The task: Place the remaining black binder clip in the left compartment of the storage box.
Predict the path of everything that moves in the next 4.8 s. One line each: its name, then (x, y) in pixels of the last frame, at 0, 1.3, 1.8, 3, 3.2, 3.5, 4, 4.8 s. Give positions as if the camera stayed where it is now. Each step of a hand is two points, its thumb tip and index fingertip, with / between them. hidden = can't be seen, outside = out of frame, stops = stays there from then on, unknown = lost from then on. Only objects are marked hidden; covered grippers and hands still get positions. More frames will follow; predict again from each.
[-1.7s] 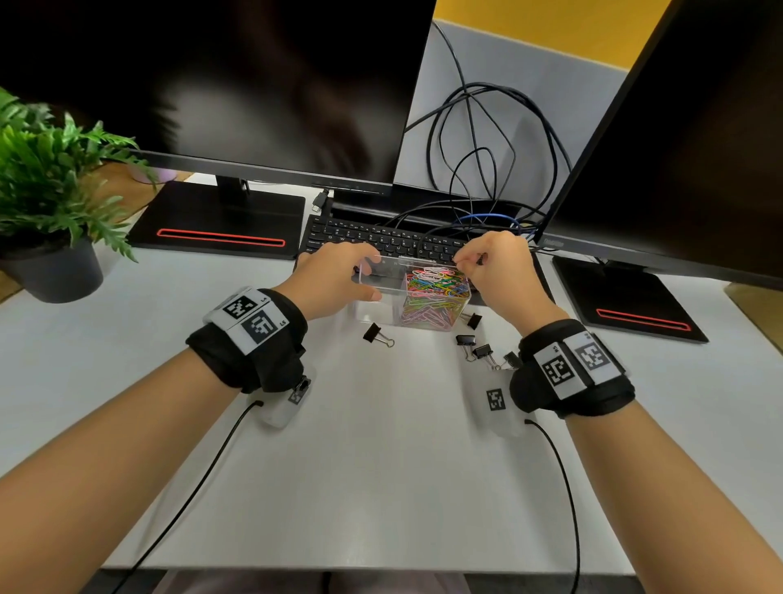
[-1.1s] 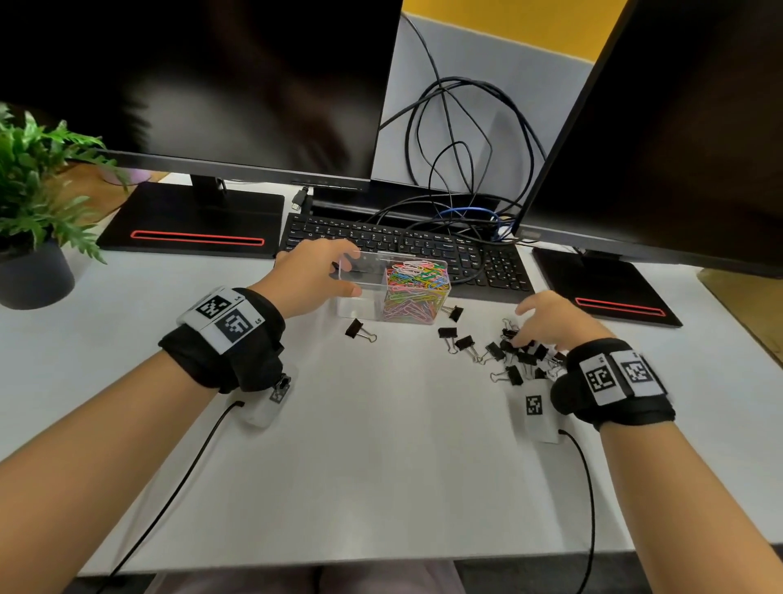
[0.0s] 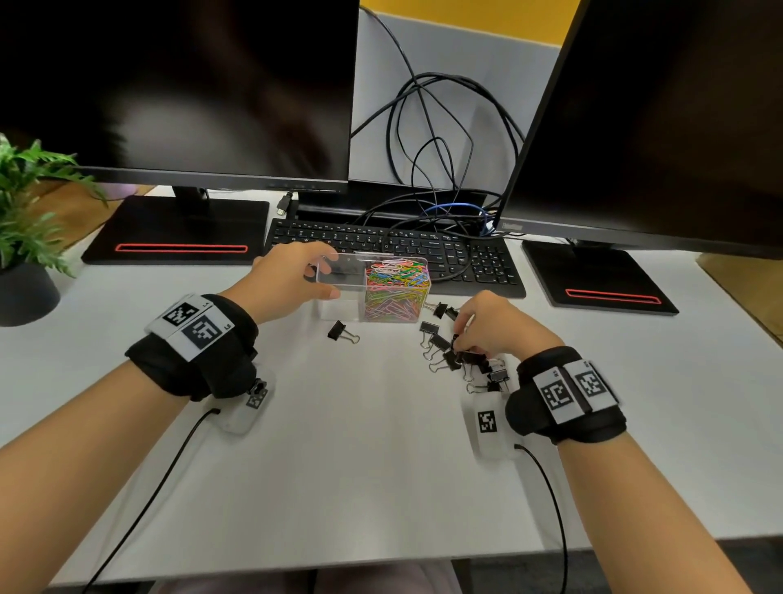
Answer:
black binder clip: (454, 344) (333, 272) (330, 310) stops
black binder clip: hidden hidden (442, 311) (434, 237) (352, 230) (348, 257) (349, 305) (349, 305)
right hand: (460, 346)/(457, 340) (343, 262)/(335, 258) (461, 262)/(454, 262) (434, 259)/(433, 242) (353, 251)/(351, 233) (342, 264)/(337, 249) (383, 271)/(376, 256) (516, 373)/(522, 361)

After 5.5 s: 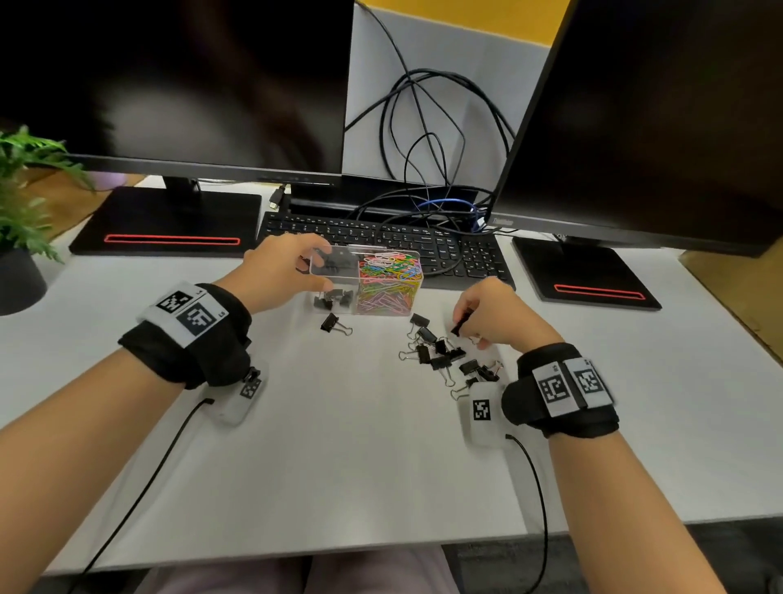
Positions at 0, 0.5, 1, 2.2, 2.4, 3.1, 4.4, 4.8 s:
black binder clip: (461, 323) (338, 241) hidden hidden hidden hidden hidden hidden
black binder clip: hidden hidden hidden (429, 350) (430, 354) (449, 347) (327, 250) (337, 265)
right hand: (467, 333)/(456, 329) (339, 245)/(328, 242) (403, 272)/(409, 250) (436, 366)/(425, 349) (439, 366)/(429, 355) (463, 355)/(450, 328) (331, 253)/(332, 246) (337, 234)/(338, 229)

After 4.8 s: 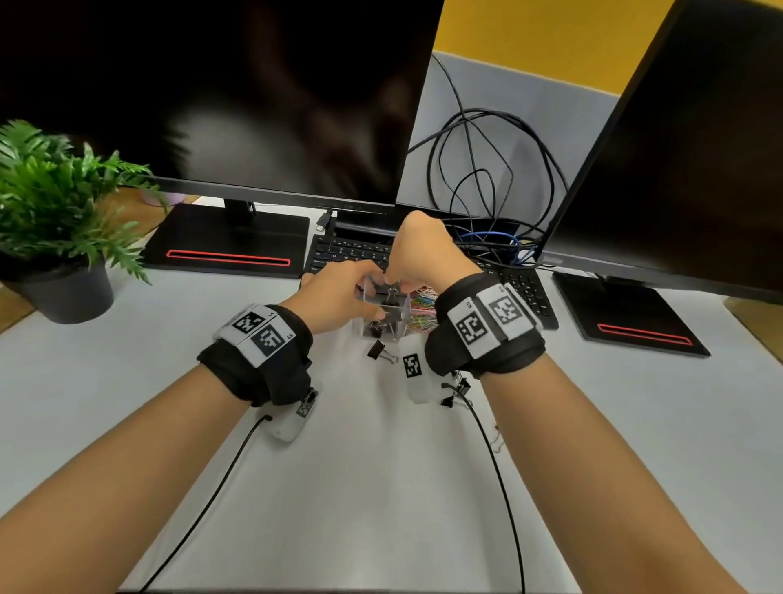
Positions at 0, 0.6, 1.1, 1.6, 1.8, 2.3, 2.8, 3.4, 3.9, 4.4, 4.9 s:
black binder clip: (509, 433) (514, 437) (462, 384) hidden hidden hidden hidden hidden hidden hidden hidden
black binder clip: hidden hidden hidden (439, 379) (440, 374) (452, 337) (390, 274) hidden hidden hidden hidden
black binder clip: (419, 373) (419, 373) (419, 373) (419, 373) (419, 373) (419, 373) (419, 373) (419, 373) (419, 373) (401, 367) (384, 361)
black binder clip: (445, 395) (445, 395) (445, 395) (445, 395) (445, 395) (445, 395) (445, 395) (445, 395) (445, 395) (411, 383) (378, 380)
black binder clip: hidden hidden hidden hidden hidden hidden hidden (464, 349) (457, 359) (436, 337) (415, 313)
right hand: (393, 264)/(394, 260) (506, 446)/(511, 417) (488, 378)/(484, 373) (447, 412)/(445, 372) (451, 381)/(444, 365) (453, 336)/(441, 333) (390, 277)/(377, 269) (471, 269)/(464, 255) (433, 404)/(458, 351) (418, 393)/(428, 363) (439, 376)/(442, 377)

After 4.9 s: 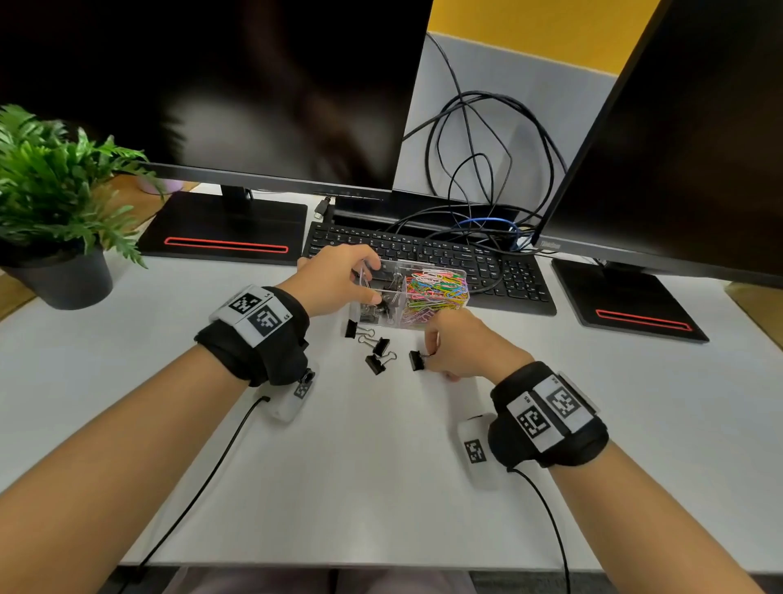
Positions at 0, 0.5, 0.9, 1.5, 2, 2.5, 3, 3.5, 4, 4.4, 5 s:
black binder clip: (351, 328) (351, 328) (351, 328) (368, 343) (378, 346) (382, 335) (373, 259) (370, 267) hidden hidden hidden
black binder clip: (374, 364) (374, 364) (374, 364) (379, 360) (393, 362) hidden hidden hidden hidden hidden hidden
black binder clip: (411, 297) (387, 272) hidden hidden hidden hidden hidden hidden hidden hidden hidden
black binder clip: (416, 360) (416, 360) (416, 360) (416, 360) (416, 360) (416, 360) (416, 360) (416, 360) (414, 376) (416, 373) (396, 271)
left hand: (383, 296)/(380, 269) (383, 296)/(380, 267) (382, 295)/(381, 268) (370, 297)/(369, 265) (371, 303)/(366, 273) (371, 306)/(369, 285) (372, 309)/(368, 292) stops
right hand: (436, 360)/(438, 361) (386, 254)/(389, 249) (384, 353)/(368, 334) (383, 366)/(365, 349) (395, 376)/(380, 346) (397, 357)/(392, 355) (390, 256)/(385, 241) (395, 268)/(383, 256) (425, 390)/(413, 362) (417, 376)/(414, 372) (400, 273)/(396, 267)

